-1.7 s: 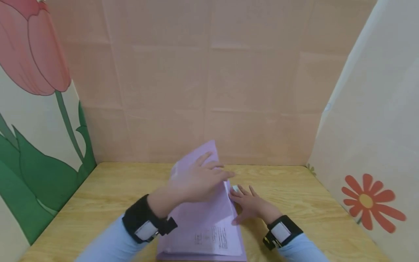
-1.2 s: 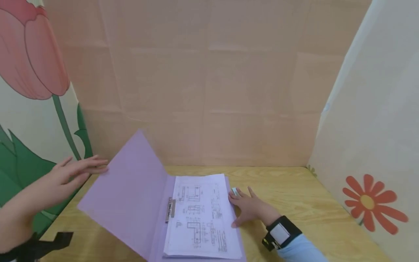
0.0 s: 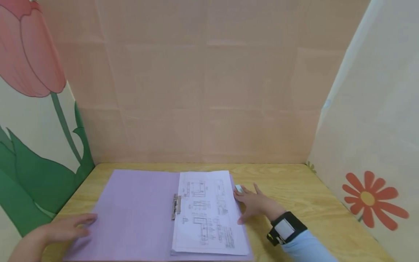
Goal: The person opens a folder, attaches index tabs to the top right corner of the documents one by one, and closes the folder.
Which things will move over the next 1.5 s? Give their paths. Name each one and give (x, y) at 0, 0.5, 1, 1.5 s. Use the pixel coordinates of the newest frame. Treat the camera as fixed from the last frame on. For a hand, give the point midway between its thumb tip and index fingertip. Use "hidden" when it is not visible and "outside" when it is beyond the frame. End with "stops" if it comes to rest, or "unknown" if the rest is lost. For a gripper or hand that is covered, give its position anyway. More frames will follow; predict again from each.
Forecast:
left hand: (105, 224) (105, 205) (152, 159) (207, 187)

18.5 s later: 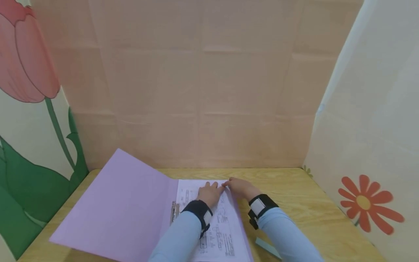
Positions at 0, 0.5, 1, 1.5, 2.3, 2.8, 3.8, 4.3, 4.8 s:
right hand: (236, 186) (237, 187) (248, 189) (237, 183) (250, 185) (238, 188) (240, 183) (243, 184) (246, 183)

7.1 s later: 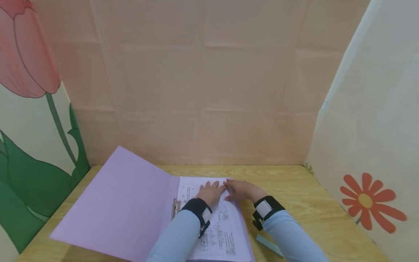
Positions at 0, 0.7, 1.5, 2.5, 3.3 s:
right hand: (235, 191) (234, 192) (239, 185) (256, 186) (233, 183)

